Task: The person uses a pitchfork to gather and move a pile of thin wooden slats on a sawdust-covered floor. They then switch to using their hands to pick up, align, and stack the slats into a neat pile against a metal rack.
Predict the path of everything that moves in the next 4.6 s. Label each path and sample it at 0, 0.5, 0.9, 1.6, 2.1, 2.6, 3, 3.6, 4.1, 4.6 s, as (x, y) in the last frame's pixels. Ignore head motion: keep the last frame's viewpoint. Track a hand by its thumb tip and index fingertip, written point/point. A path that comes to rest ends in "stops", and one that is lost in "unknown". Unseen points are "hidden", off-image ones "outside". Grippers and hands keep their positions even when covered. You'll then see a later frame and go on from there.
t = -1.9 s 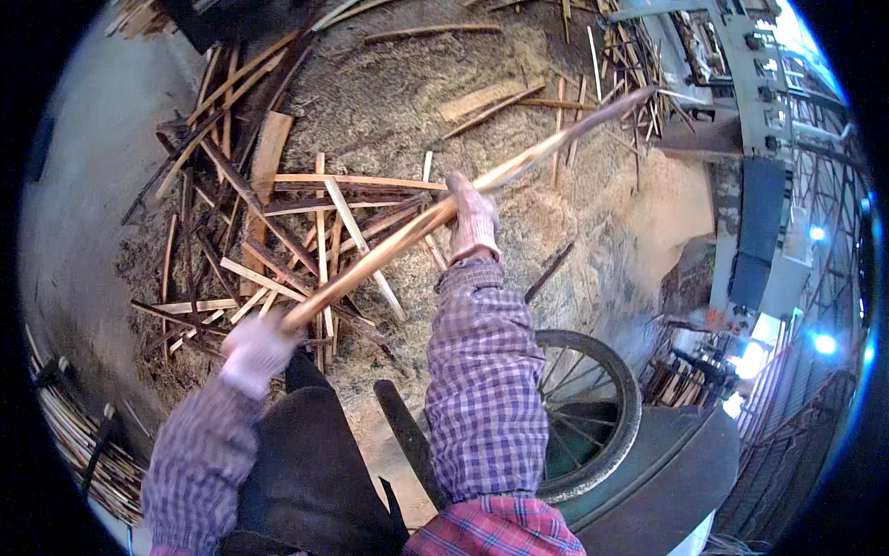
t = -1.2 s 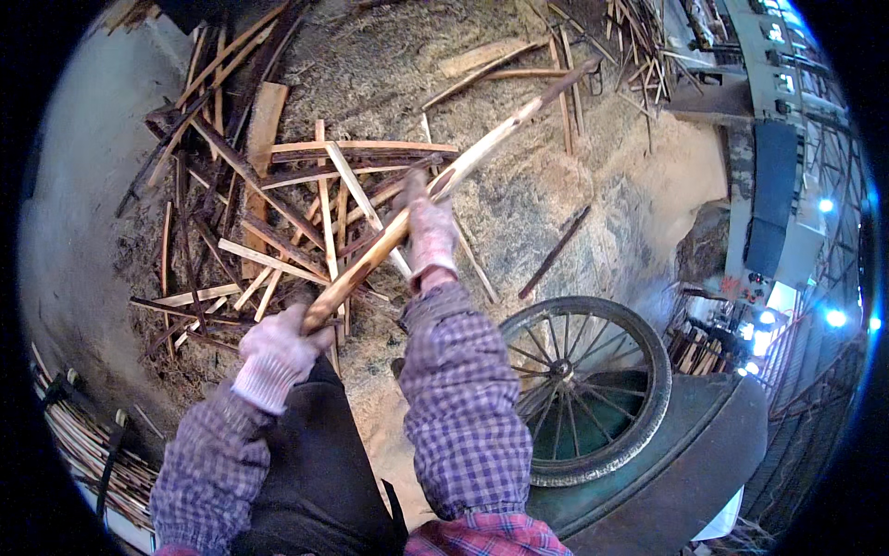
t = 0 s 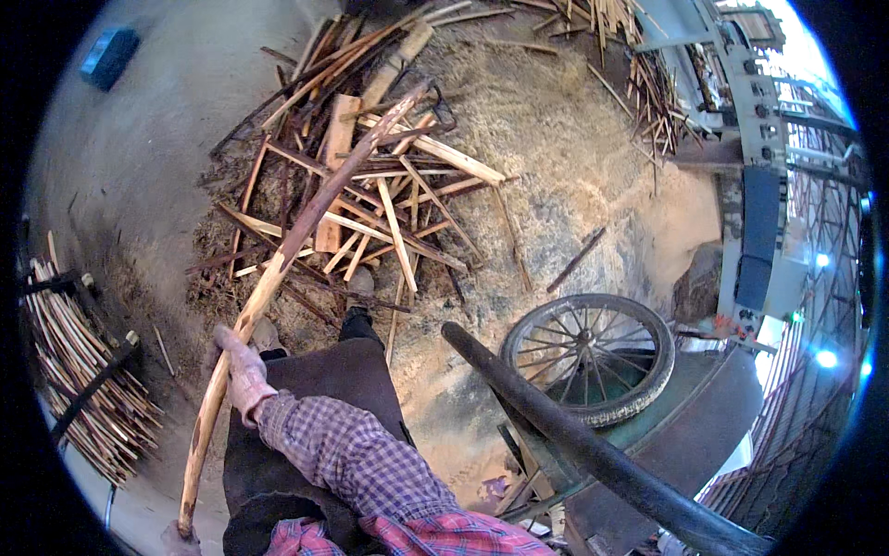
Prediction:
wooden-handled pitchfork rake: (278, 267) (511, 268) (534, 293) (257, 270) (231, 299) (231, 363) (222, 414) (230, 417) (367, 342) (415, 369)
pile of slats with a wide plank: (354, 195) (411, 184) (411, 184) (306, 186) (268, 198) (251, 244) (207, 269) (245, 296) (269, 144) (269, 144)
left hand: (194, 532)/(182, 526) (289, 392)/(277, 369) (421, 344)/(411, 329) (87, 419)/(79, 409) (96, 475)/(87, 465) (140, 529)/(132, 522) (167, 535)/(163, 531) (150, 541)/(145, 538) (195, 501)/(180, 489) (200, 527)/(176, 504)
right hand: (220, 331)/(218, 340) (518, 246)/(506, 254) (539, 279)/(531, 284) (196, 284)/(198, 295) (202, 293)/(200, 305) (266, 301)/(270, 306) (232, 381)/(236, 387) (206, 418)/(211, 420) (355, 339)/(355, 336) (606, 474)/(617, 488)

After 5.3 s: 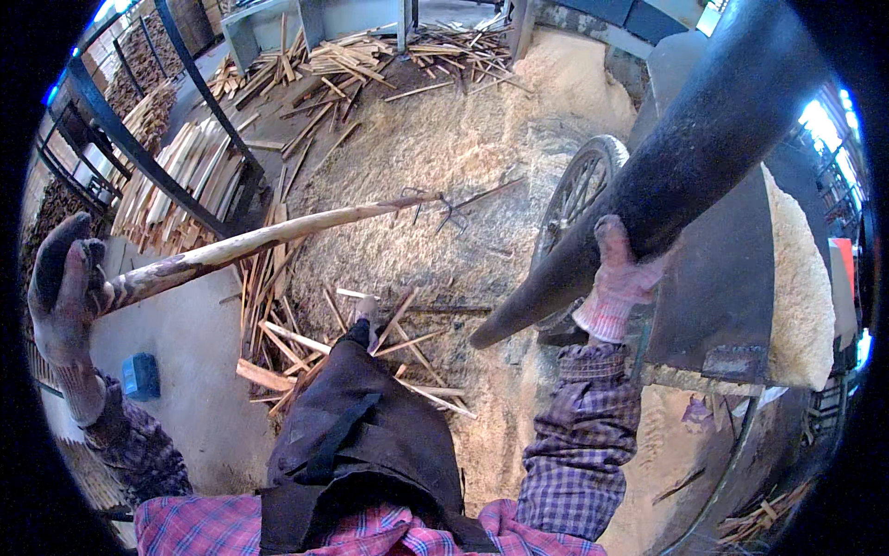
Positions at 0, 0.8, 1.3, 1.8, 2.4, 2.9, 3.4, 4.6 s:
wooden-handled pitchfork rake: (285, 232) (248, 190) (238, 82) (261, 10) (266, 56) (273, 49) (315, 54) outside
left hand: (79, 251)/(78, 224) (75, 150)/(84, 133) (127, 15)/(138, 10) outside outside outside outside outside
right hand: (614, 240)/(661, 214) (633, 239)/(684, 234) (589, 230)/(594, 239) (486, 182)/(480, 205) (383, 136)/(364, 145) (360, 138)/(355, 141) (397, 101)/(391, 106) (471, 49)/(465, 49)

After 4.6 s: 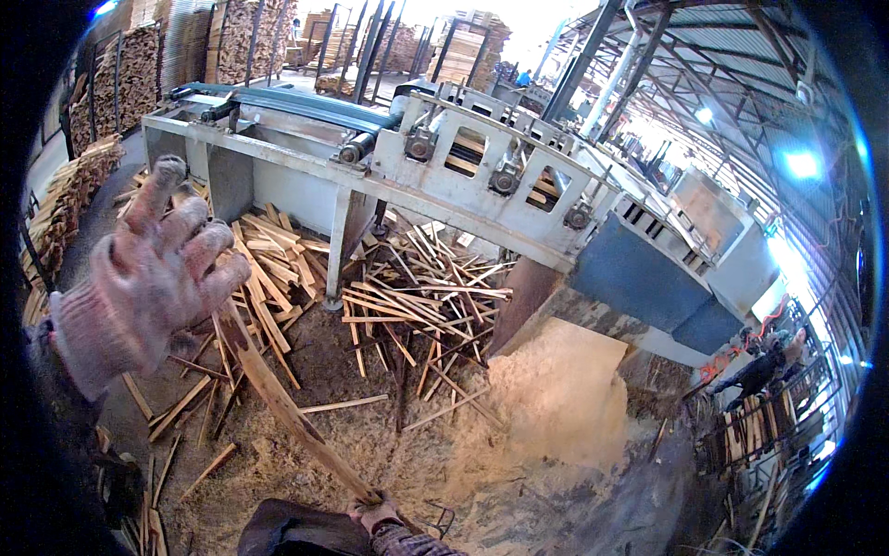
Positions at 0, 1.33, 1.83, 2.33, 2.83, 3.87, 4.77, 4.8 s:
wooden-handled pitchfork rake: (306, 434) (296, 405) (387, 286) (396, 281) (391, 299) (360, 334) (347, 480) (349, 475)
pile of thin wooden slats: (424, 299) (424, 299) (424, 299) (382, 292) (385, 288) (356, 302) (335, 398) (334, 399)
right hand: (376, 488)/(365, 489) (282, 397)/(283, 403) (390, 265)/(395, 270) (392, 296)/(403, 293) (385, 322)/(395, 319) (361, 322)/(366, 326) (310, 479)/(317, 480) (312, 474)/(318, 474)

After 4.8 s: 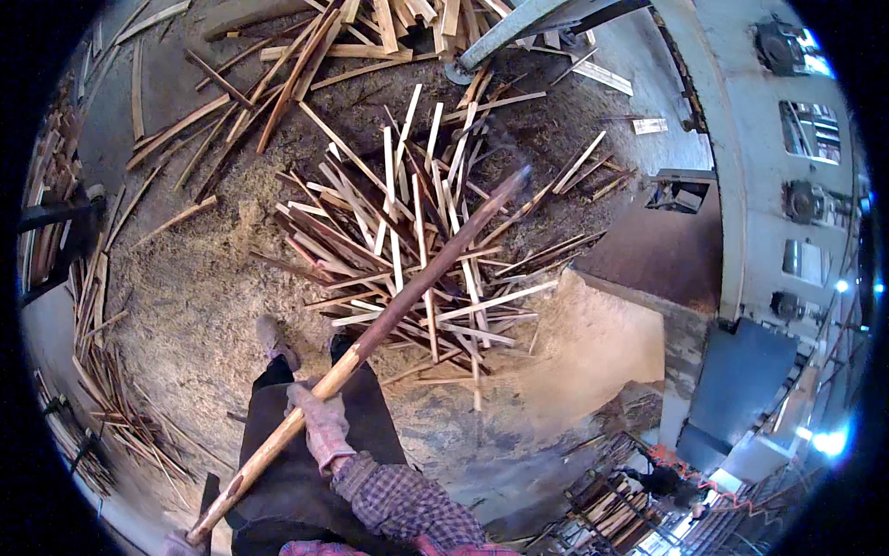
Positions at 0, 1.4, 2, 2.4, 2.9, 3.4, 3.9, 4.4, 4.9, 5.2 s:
wooden-handled pitchfork rake: (350, 361) (282, 412) (357, 365) (510, 262) (398, 292) (272, 351) (299, 358) (212, 429) (167, 428) (239, 412)
pile of thin wooden slats: (406, 250) (378, 284) (366, 269) (366, 269) (366, 269) (366, 269) (360, 286) (308, 344) (216, 411) (236, 387)
left hand: (197, 530)/(187, 528) (196, 545)/(184, 536) (201, 505)/(190, 502) (437, 340)/(415, 326) (269, 417)/(255, 402) (172, 485)/(157, 473) (189, 515)/(171, 506) (135, 514)/(130, 505) unknown
right hand: (299, 381)/(309, 380) (251, 417)/(255, 424) (318, 386)/(318, 393) (481, 263)/(500, 268) (309, 327)/(350, 333) (189, 407)/(208, 405) (308, 316)/(320, 323) (228, 389)/(237, 391) (132, 437)/(142, 433) (238, 403)/(239, 407)

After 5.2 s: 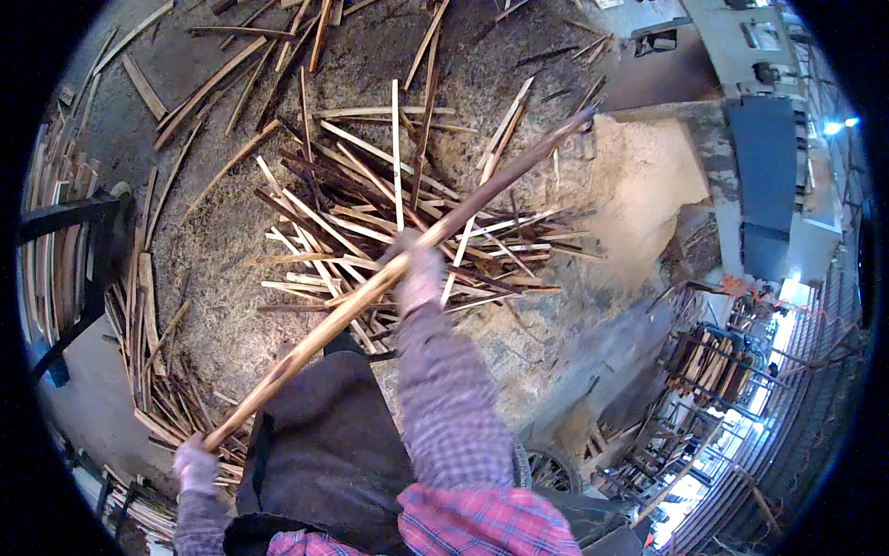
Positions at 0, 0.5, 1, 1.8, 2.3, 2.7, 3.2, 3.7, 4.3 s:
wooden-handled pitchfork rake: (393, 271) (377, 267) (231, 363) (441, 329) (330, 398) (232, 446) (232, 452) (224, 473) (228, 468)
pile of thin wooden slats: (389, 229) (389, 229) (332, 285) (370, 273) (344, 298) (298, 359) (273, 363) (226, 381) (199, 380)
left hand: (214, 452)/(205, 447) (220, 449)/(202, 437) (138, 522)/(128, 514) (294, 458)/(271, 435) (183, 492)/(171, 480) (129, 517)/(127, 523) unknown
right hand: (404, 236)/(403, 245) (380, 239)/(378, 250) (188, 387)/(207, 393) (459, 294)/(460, 299) (338, 371)/(341, 376) (222, 424)/(230, 428) (246, 420)/(248, 423) (243, 438)/(245, 441) (201, 463)/(208, 462)

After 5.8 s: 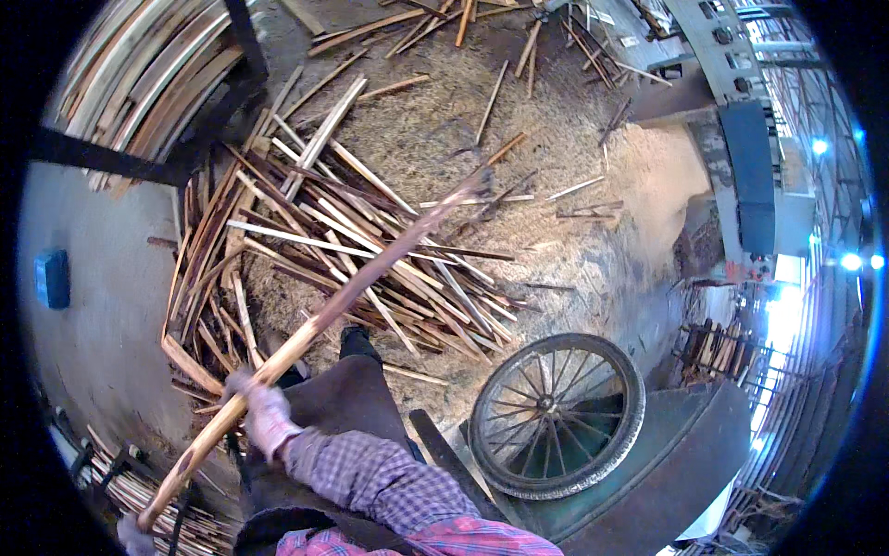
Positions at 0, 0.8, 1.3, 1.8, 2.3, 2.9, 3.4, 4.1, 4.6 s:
wooden-handled pitchfork rake: (299, 341) (367, 321) (249, 378) (311, 392) (315, 410) (320, 421) (265, 471) (302, 446) (260, 489)
pile of thin wooden slats: (368, 243) (368, 243) (330, 271) (324, 265) (324, 265) (324, 265) (296, 310) (303, 305) (266, 338)
right hand: (236, 379)/(237, 388) (355, 304)/(352, 315) (207, 437)/(215, 438) (266, 428)/(269, 431) (321, 370)/(322, 374) (350, 341)/(352, 350) (266, 431)/(269, 439) (282, 441)/(284, 448) (254, 471)/(257, 478)

